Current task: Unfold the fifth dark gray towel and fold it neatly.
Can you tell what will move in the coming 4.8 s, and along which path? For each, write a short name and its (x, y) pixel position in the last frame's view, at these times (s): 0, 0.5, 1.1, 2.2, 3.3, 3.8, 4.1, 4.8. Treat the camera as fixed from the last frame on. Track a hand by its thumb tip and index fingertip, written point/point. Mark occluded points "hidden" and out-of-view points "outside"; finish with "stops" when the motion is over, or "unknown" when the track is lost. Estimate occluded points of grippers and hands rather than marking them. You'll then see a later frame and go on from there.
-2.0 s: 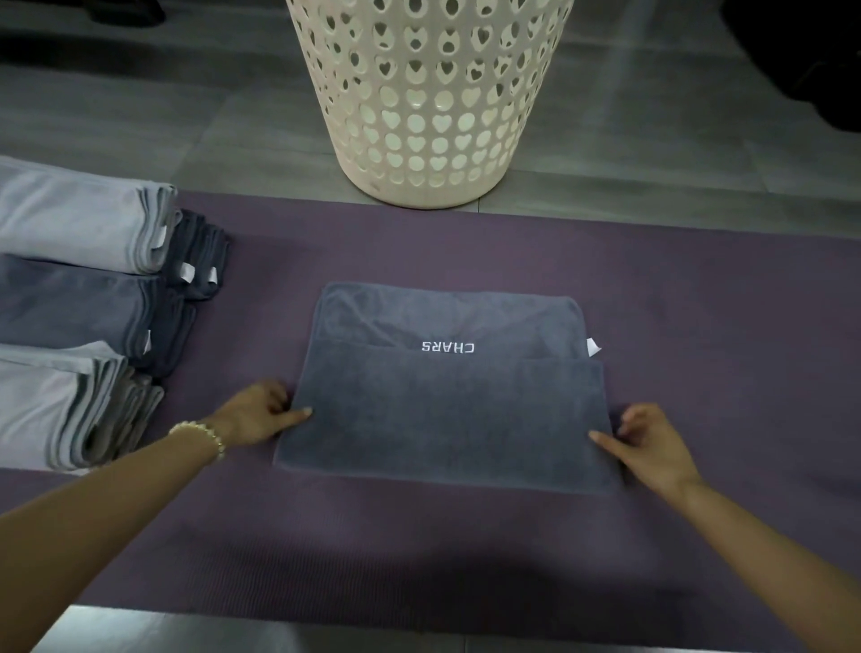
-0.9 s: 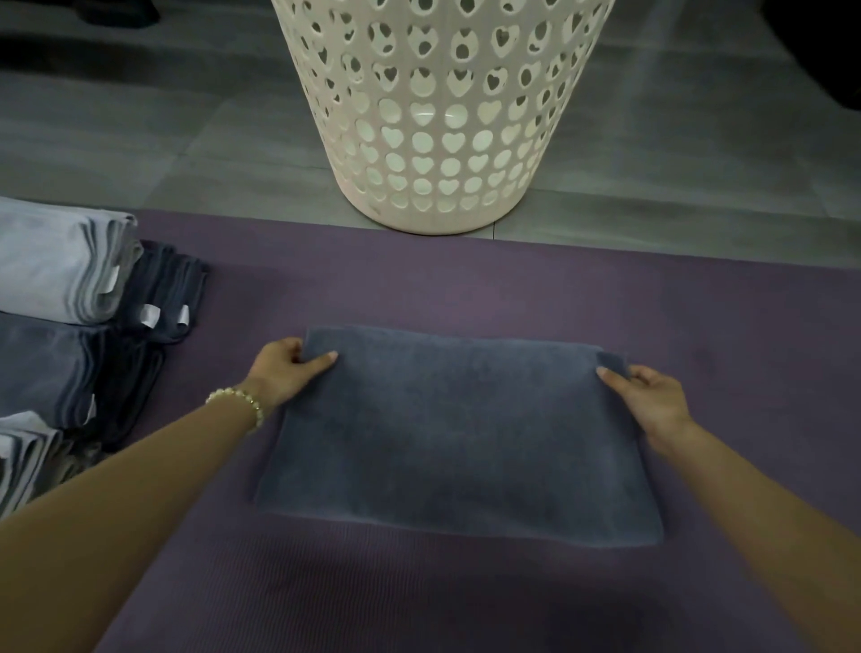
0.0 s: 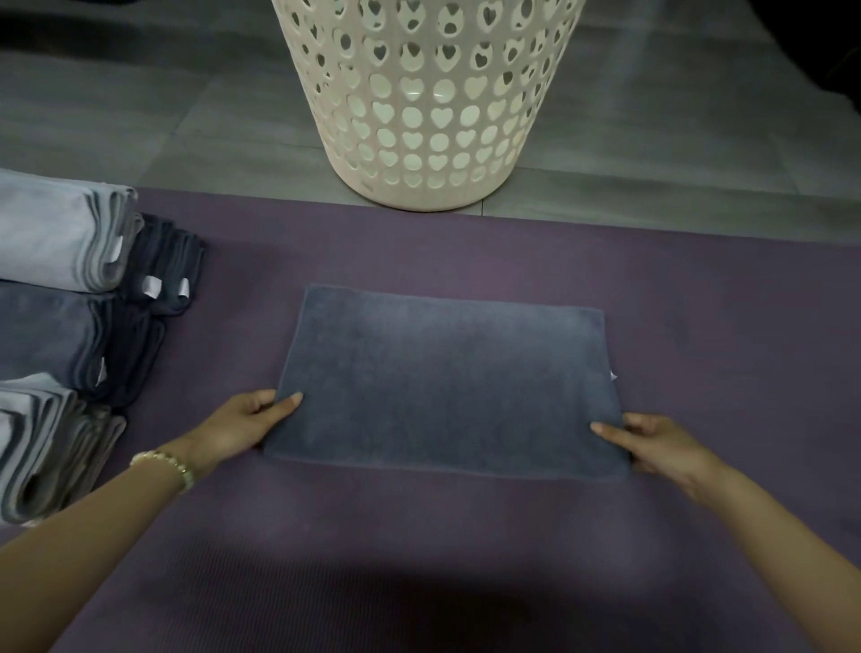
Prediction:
dark gray towel: (449, 384) (450, 388) (451, 385) (450, 390) (456, 391) (479, 388) (496, 386) (534, 390)
left hand: (302, 394)/(313, 406) (295, 398)/(279, 426) (417, 381)/(416, 336) (360, 329)/(348, 296) (313, 406)/(278, 375) (398, 401)/(406, 338) (393, 322)/(394, 293) (517, 367)/(506, 318)
right hand: (589, 425)/(585, 425) (606, 421)/(611, 442) (437, 394)/(441, 347) (535, 334)/(551, 305) (507, 414)/(528, 374) (384, 338)/(379, 339) (475, 341)/(470, 314) (593, 352)/(600, 337)

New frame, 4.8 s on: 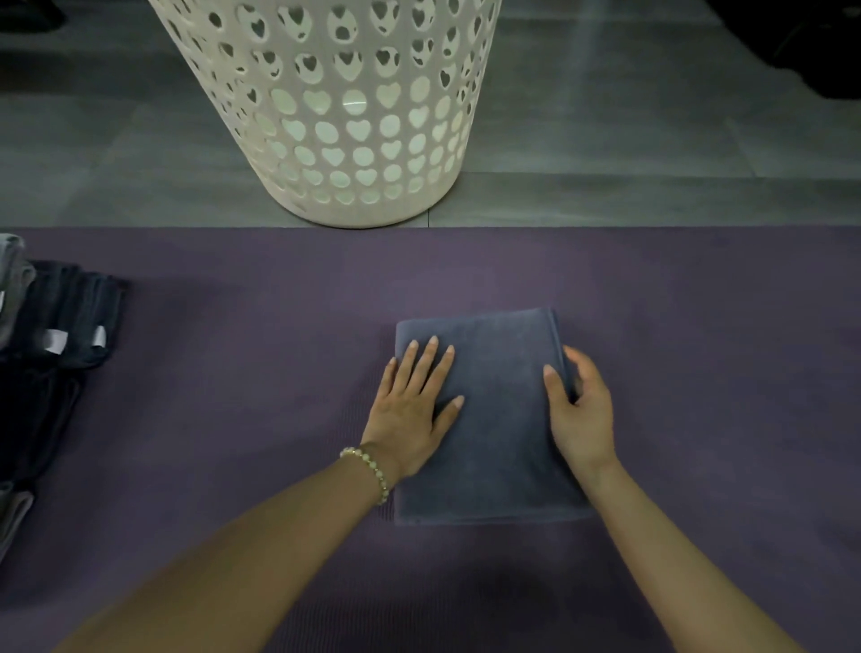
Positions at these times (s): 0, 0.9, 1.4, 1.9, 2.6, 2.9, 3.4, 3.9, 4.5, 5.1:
dark gray towel: (484, 417) (485, 423) (492, 423) (486, 421) (486, 421) (486, 423) (469, 377) (461, 426) (475, 497) (467, 495)
left hand: (460, 396)/(448, 341) (458, 384)/(446, 331) (457, 375)/(441, 327) (463, 439)/(424, 380) (440, 391)/(435, 394) (434, 386)/(433, 392) (406, 309)/(403, 337) (388, 412)/(387, 444) (406, 443)/(407, 452) (400, 445)/(366, 452)
right hand: (546, 370)/(554, 351) (496, 382)/(502, 342) (522, 355)/(537, 320) (525, 433)/(557, 385) (515, 404)/(538, 390) (521, 403)/(529, 401) (520, 320)/(521, 328) (532, 429)/(526, 431) (541, 457)/(533, 453) (515, 449)/(552, 410)

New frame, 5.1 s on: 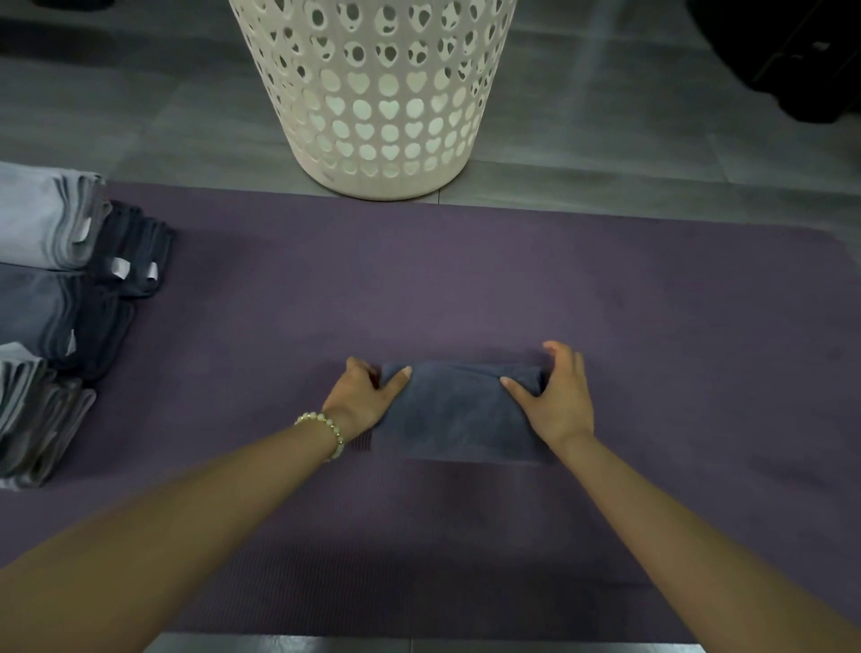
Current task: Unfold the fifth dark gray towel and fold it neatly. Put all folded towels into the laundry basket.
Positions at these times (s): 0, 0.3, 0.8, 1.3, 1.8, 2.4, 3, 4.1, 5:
dark gray towel: (461, 413) (466, 418) (311, 339) (58, 289) outside outside outside outside (323, 87)
stack of folded light gray towels: (19, 397) (19, 397) (19, 397) (19, 397) (84, 454) (28, 409) (243, 97) hidden hidden
left hand: (408, 368)/(378, 377) (434, 357)/(421, 373) (272, 222)/(275, 261) outside/(16, 228) outside outside outside outside outside
right hand: (503, 377)/(535, 350) (427, 400)/(438, 333) (267, 292)/(288, 296) outside/(73, 260) outside outside outside outside (318, 54)/(347, 107)

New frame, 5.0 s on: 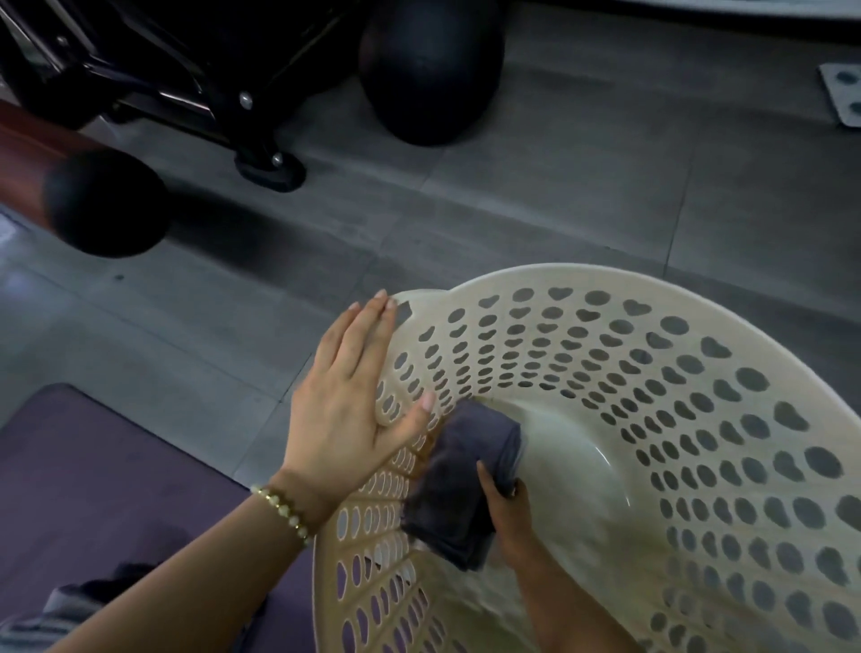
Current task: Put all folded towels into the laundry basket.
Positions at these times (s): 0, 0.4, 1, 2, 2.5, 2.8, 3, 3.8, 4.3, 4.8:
stack of folded light gray towels: outside outside outside outside (96, 618) outside outside (611, 514) (539, 517) (540, 519)
left hand: (433, 376)/(388, 301) (422, 386)/(391, 300) outside (45, 651)/(111, 636) (29, 582)/(99, 569) outside/(33, 448) outside (515, 473)/(492, 436) (521, 502)/(499, 465) (517, 536)/(503, 460)
right hand: (467, 458)/(488, 475) (479, 429)/(523, 402) (2, 528)/(69, 409) (101, 631)/(130, 609) (67, 579)/(78, 584) outside/(50, 418) outside (625, 504)/(633, 487) (547, 504)/(597, 485) (521, 508)/(553, 456)

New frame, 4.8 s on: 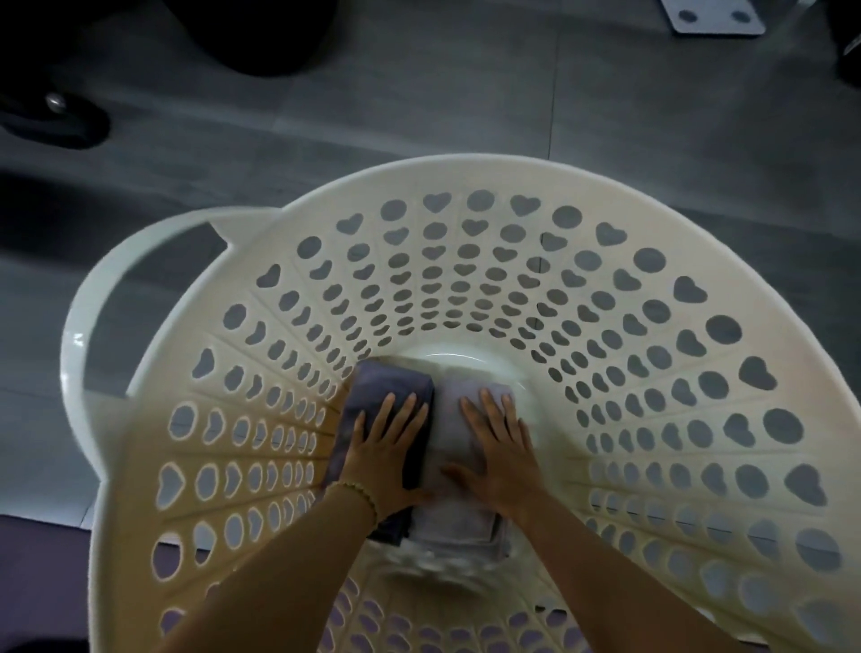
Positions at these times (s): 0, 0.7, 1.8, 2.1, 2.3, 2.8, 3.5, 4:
stack of folded dark gray towels: (181, 630) (181, 630) (181, 630) (170, 642) (165, 645) outside outside outside
left hand: (442, 490)/(416, 414) outside outside outside outside outside outside unknown
right hand: (441, 459)/(467, 395) (84, 373)/(83, 166) outside outside/(71, 646) outside outside outside unknown

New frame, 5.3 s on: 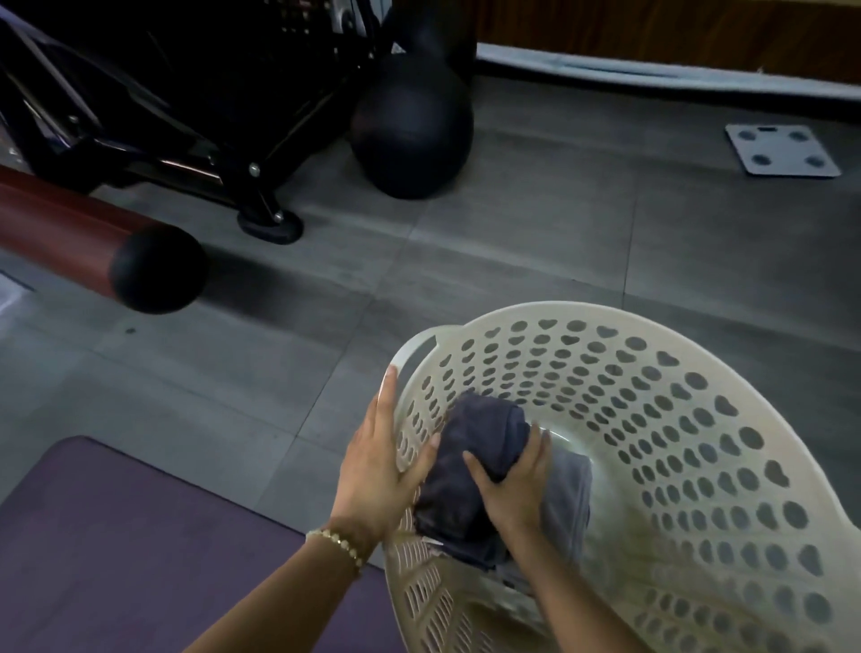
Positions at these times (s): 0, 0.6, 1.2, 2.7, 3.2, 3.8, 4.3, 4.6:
stack of folded dark gray towels: outside outside outside outside outside (217, 495) (601, 453) (587, 503)
stack of folded light gray towels: outside outside outside hidden outside outside (578, 570) (554, 594)
left hand: (442, 436)/(393, 364) (426, 435)/(384, 365) outside outside outside (90, 471)/(154, 449) (476, 432)/(452, 381) (531, 486)/(513, 419)
right hand: (459, 452)/(527, 421) (450, 478)/(470, 422) outside/(151, 556) outside outside (191, 492)/(255, 430) (604, 440)/(597, 427) (595, 478)/(606, 473)

